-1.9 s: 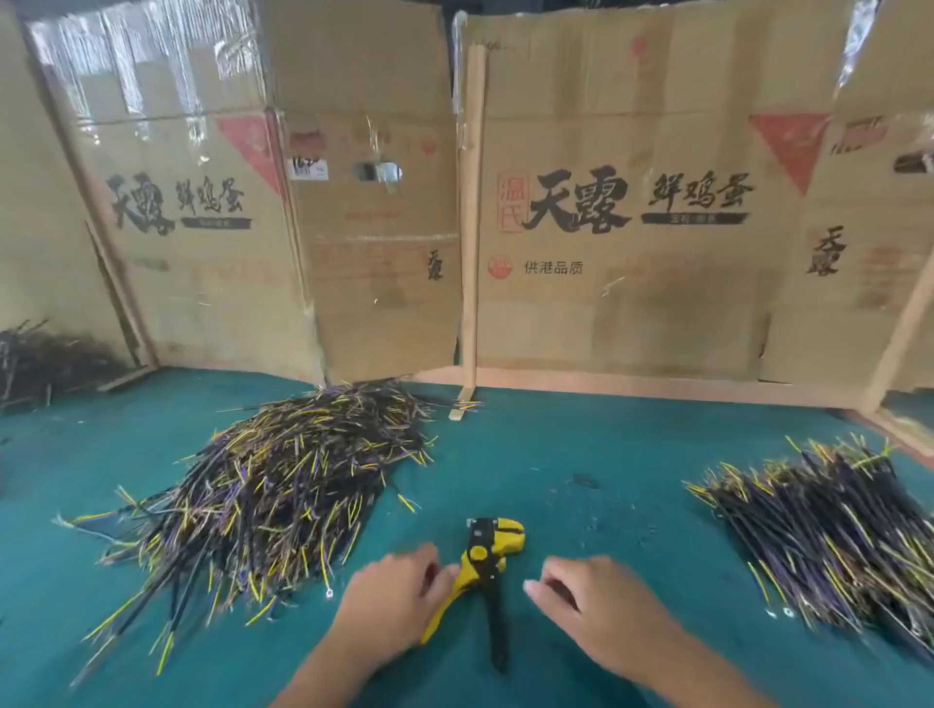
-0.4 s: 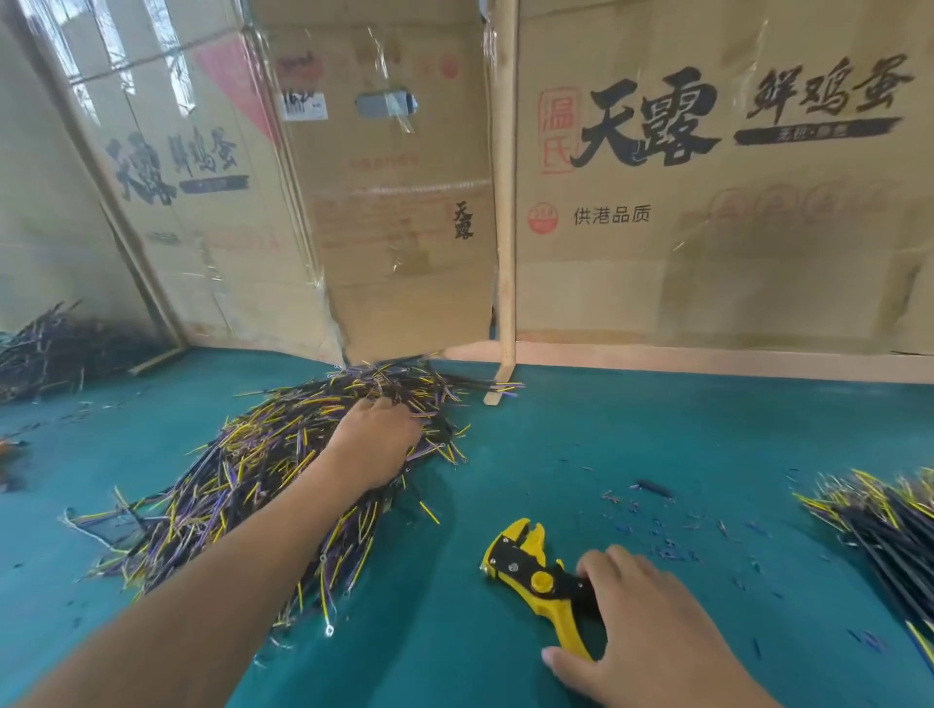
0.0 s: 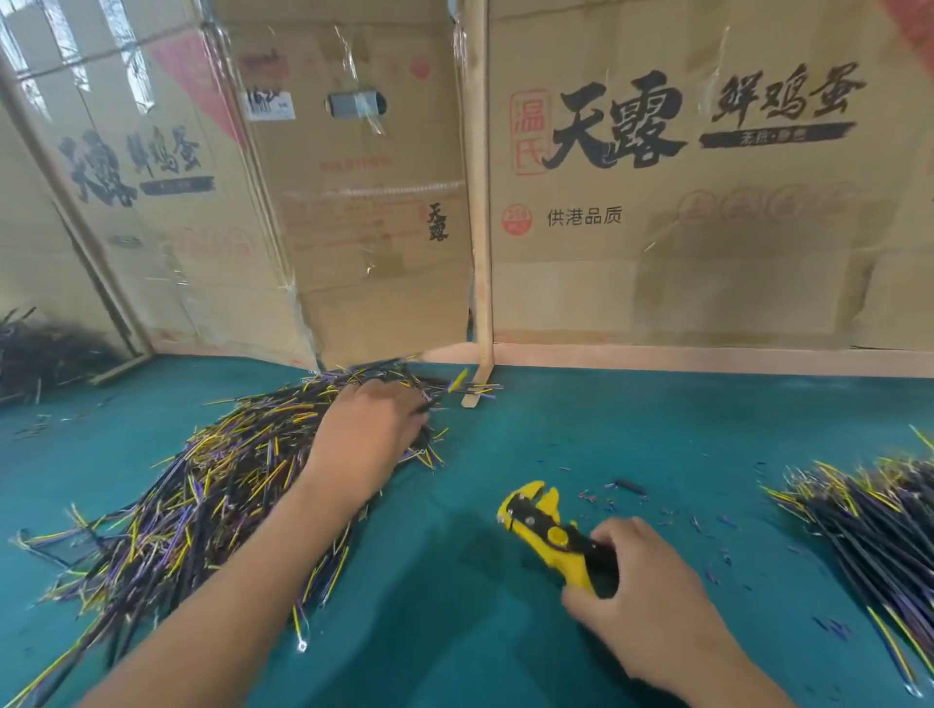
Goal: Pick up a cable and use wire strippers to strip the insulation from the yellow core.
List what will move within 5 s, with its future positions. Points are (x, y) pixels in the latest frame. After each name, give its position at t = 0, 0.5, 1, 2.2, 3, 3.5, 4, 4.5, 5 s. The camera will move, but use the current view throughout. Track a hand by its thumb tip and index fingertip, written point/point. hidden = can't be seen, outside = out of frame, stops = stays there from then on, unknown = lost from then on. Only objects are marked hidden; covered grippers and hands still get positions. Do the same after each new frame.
yellow and black wire stripper: (560, 540) (632, 468) (653, 490) (639, 516) (606, 529) (612, 534) (613, 519) (638, 508) (639, 512)
short black cable with colored cores: (429, 404) (496, 474) (510, 485) (490, 524) (530, 523) (526, 540) (517, 508) (536, 519) (551, 549)
left hand: (425, 408)/(416, 411) (502, 478)/(508, 476) (505, 469)/(525, 482) (503, 472)/(517, 449) (562, 488)/(562, 444) (551, 486)/(547, 502) (553, 501)/(550, 506) (567, 516)/(581, 504) (586, 550)/(578, 533)
right hand: (557, 583)/(583, 545) (641, 512)/(599, 489) (627, 518)/(590, 503) (614, 542)/(591, 540) (543, 557)/(558, 483) (556, 561)/(551, 554) (561, 559)/(561, 540) (605, 526)/(587, 520) (601, 526)/(591, 517)

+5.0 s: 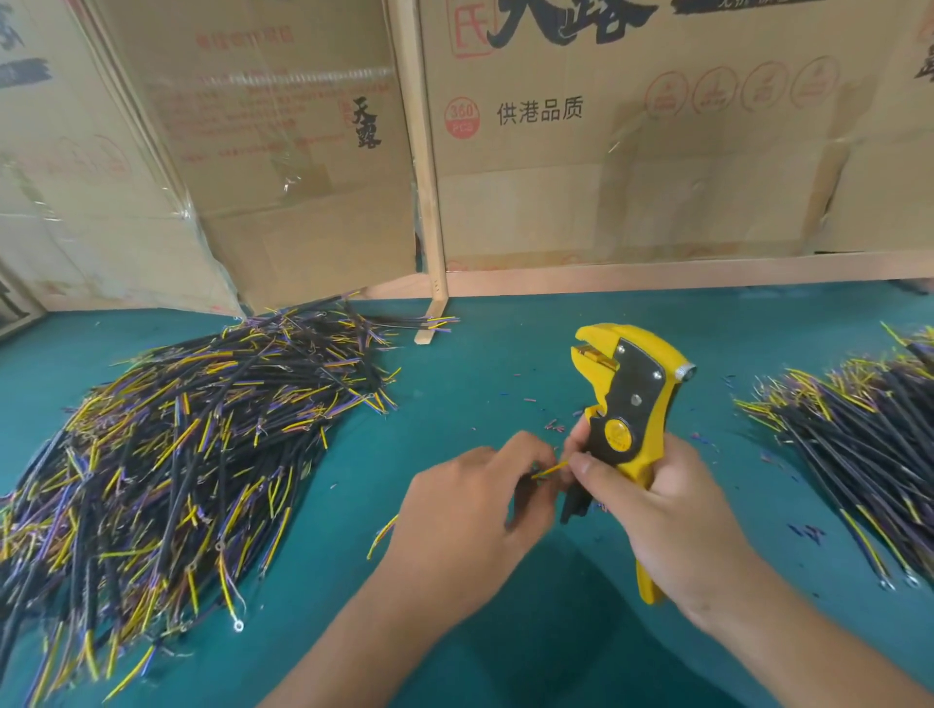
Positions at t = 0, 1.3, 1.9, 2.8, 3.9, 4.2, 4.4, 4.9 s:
yellow and black wire stripper: (619, 438) (579, 500) (587, 501) (635, 464) (600, 514) (599, 513) (598, 515) (608, 524)
short black cable with colored cores: (518, 489) (460, 433) (467, 434) (432, 432) (469, 457) (474, 458) stops
left hand: (557, 486)/(548, 467) (479, 405)/(486, 455) (489, 410)/(499, 454) (458, 407)/(444, 450) (486, 461)/(491, 460) (487, 467)/(495, 460) (492, 469)/(497, 457) (483, 471)/(497, 460)
right hand: (575, 458)/(563, 449) (539, 536)/(531, 540) (534, 516)/(553, 557) (584, 462)/(611, 519) (567, 548)/(560, 571) (567, 546)/(560, 571) (566, 551)/(560, 571) (566, 551)/(572, 591)

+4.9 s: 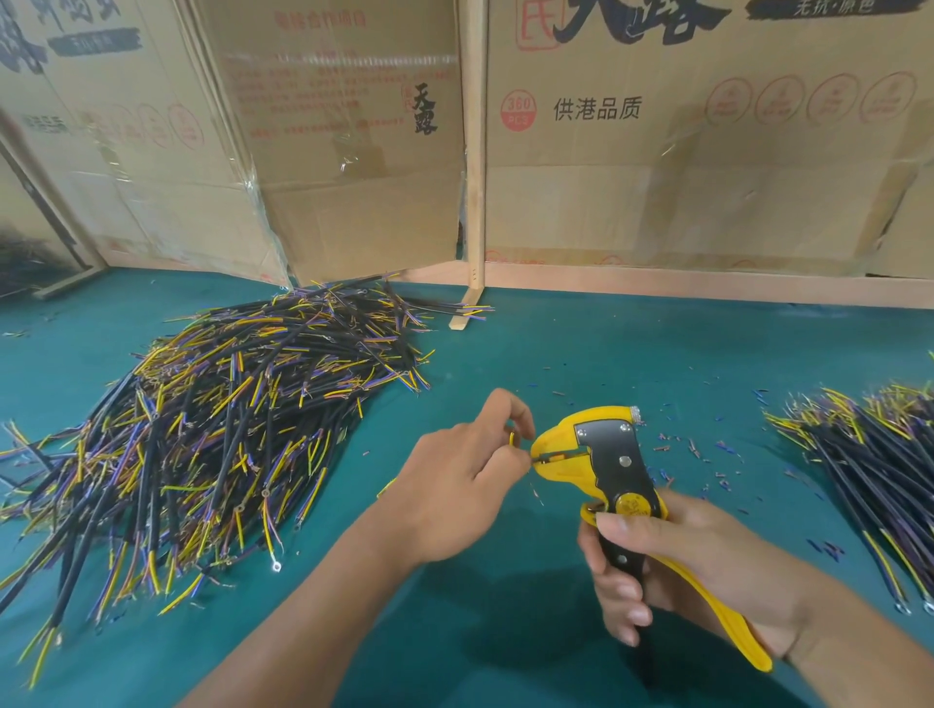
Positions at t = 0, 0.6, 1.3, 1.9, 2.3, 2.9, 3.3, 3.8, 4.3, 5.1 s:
yellow and black wire stripper: (633, 511) (626, 501) (648, 462) (645, 461) (649, 460) (663, 485) (649, 459) stops
short black cable with colored cores: (509, 441) (499, 437) (495, 434) (480, 436) (589, 469) hidden hidden hidden hidden hidden
short black cable with colored cores: hidden hidden hidden hidden hidden hidden hidden hidden (448, 365) (505, 387)
left hand: (516, 451)/(529, 443) (509, 451)/(521, 437) (506, 437)/(500, 425) (509, 424)/(473, 447) (605, 384)/(608, 427) (775, 330)/(748, 335) (341, 410)/(321, 395) (317, 380)/(310, 387) (466, 349)/(455, 346) (507, 383)/(526, 379)
right hand: (592, 531)/(592, 570) (585, 504)/(604, 564) (610, 453)/(601, 513) (622, 436)/(578, 486) (622, 438)/(590, 483) (622, 448)/(597, 492) (622, 440)/(584, 487) stops

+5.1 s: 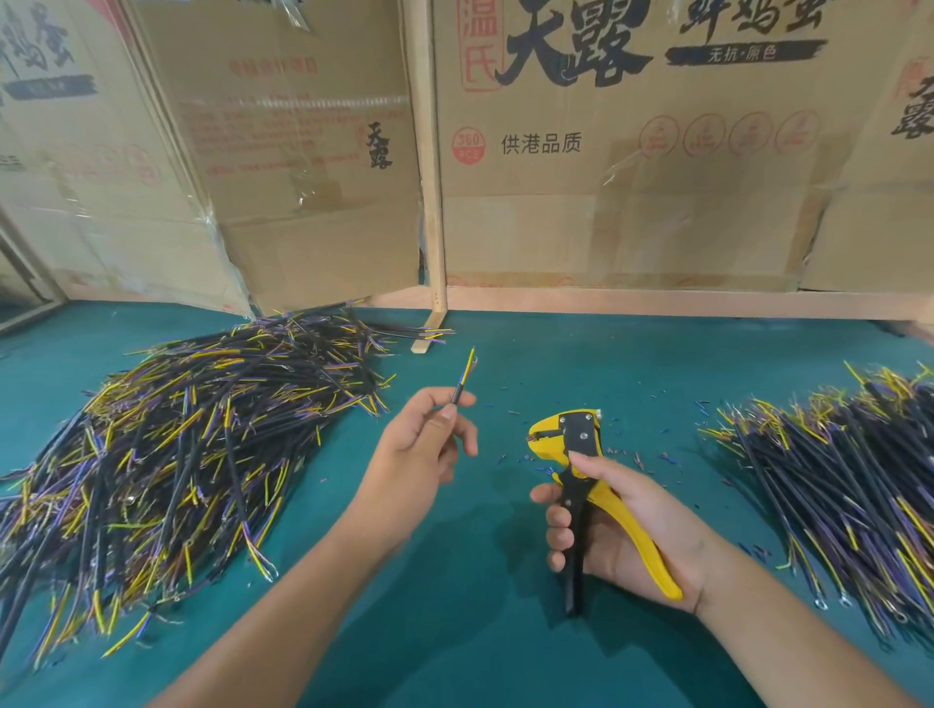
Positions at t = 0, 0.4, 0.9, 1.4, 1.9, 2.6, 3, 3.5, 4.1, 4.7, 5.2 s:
yellow and black wire stripper: (582, 473) (581, 474) (581, 474) (580, 474) (580, 472) (581, 472) (579, 472) (580, 472) (574, 489) (574, 502) (574, 502)
short black cable with colored cores: (450, 412) (441, 453) (438, 447) (458, 432) (471, 415) (453, 430) (449, 431) (460, 436) (456, 444) (464, 447) (468, 448)
left hand: (451, 407)/(470, 403) (443, 399)/(448, 401) (449, 389)/(451, 410) (471, 409)/(479, 391) (473, 415)/(485, 386) (476, 421)/(502, 421) (490, 428)/(476, 445) (488, 442)/(495, 431) (482, 453)/(482, 440) (492, 458)/(489, 442) (496, 457)/(491, 443)
right hand: (558, 461)/(527, 504) (556, 462)/(526, 506) (558, 460)/(528, 504) (556, 462)/(526, 506) (557, 459)/(525, 506) (557, 459)/(527, 506) (557, 461)/(527, 506) (557, 461)/(526, 505) (547, 511)/(527, 528) (542, 527)/(528, 543) (536, 512)/(535, 547)

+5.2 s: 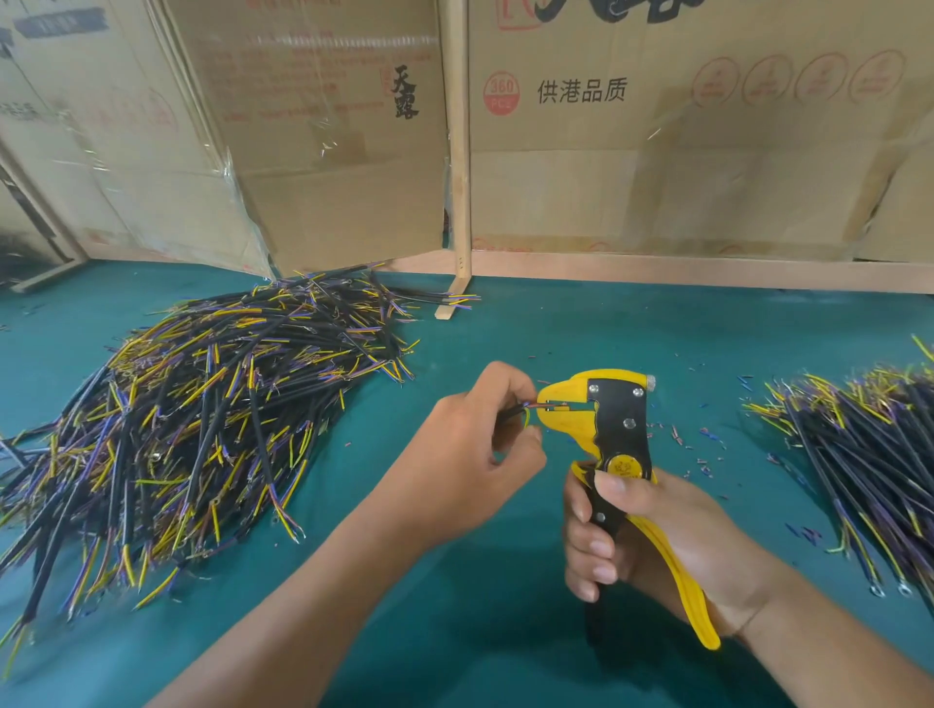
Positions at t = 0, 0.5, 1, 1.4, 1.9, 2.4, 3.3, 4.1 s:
left hand: (535, 425)/(530, 409) (536, 428)/(531, 411) (536, 427)/(529, 405) (537, 424)/(529, 397) (534, 429)/(528, 391) (525, 410)/(516, 413) (509, 405)/(509, 416) (494, 408)/(494, 422)
right hand: (582, 483)/(577, 520) (584, 486)/(581, 524) (593, 482)/(578, 525) (598, 477)/(579, 521) (599, 479)/(577, 522) (582, 472)/(585, 515) (576, 487)/(615, 531) (584, 495)/(626, 532)

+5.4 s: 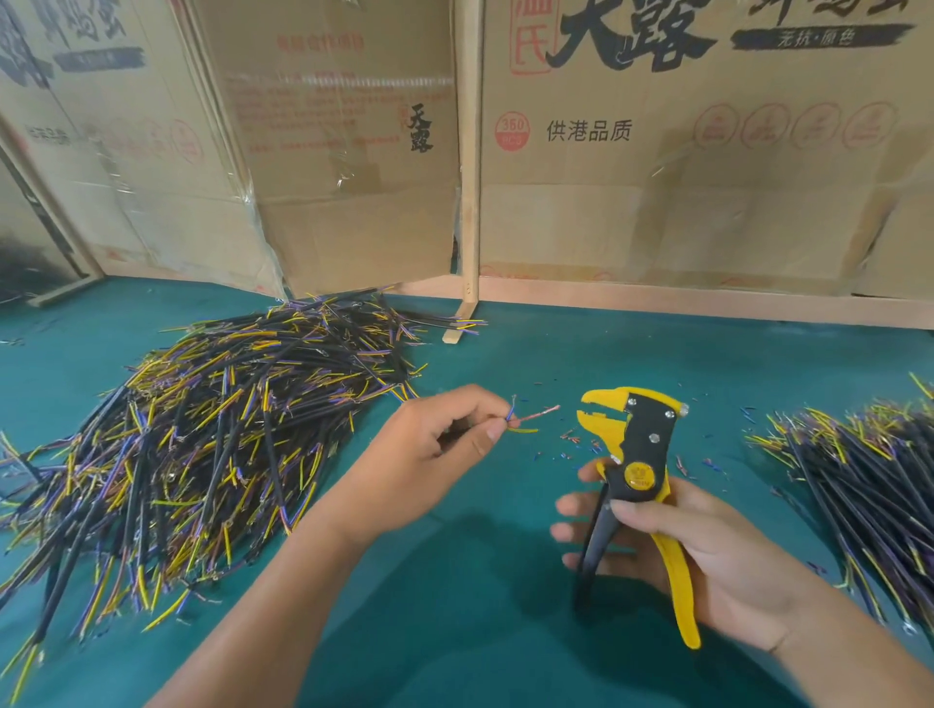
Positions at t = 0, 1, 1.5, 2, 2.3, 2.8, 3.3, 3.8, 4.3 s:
yellow and black wire stripper: (639, 480) (635, 516) (631, 523) (625, 529) (628, 529) (628, 532) (628, 541) (627, 534) (629, 532)
short black cable with colored cores: (470, 425) (494, 475) (499, 465) (504, 462) (506, 464) (509, 472) (504, 479) (499, 474) (496, 474)
left hand: (500, 418)/(508, 430) (536, 483)/(527, 489) (529, 483)/(519, 455) (534, 475)/(531, 424) (535, 484)/(534, 431) (531, 494)/(542, 439) (524, 504)/(544, 446) (520, 501)/(534, 455) (530, 485)/(518, 490)
right hand: (604, 512)/(572, 484) (603, 548)/(570, 552) (602, 555)/(563, 555) (595, 572)/(567, 564) (594, 568)/(568, 565) (592, 566)/(578, 578) (588, 570)/(576, 590) (577, 555)/(577, 585) (581, 542)/(595, 586)

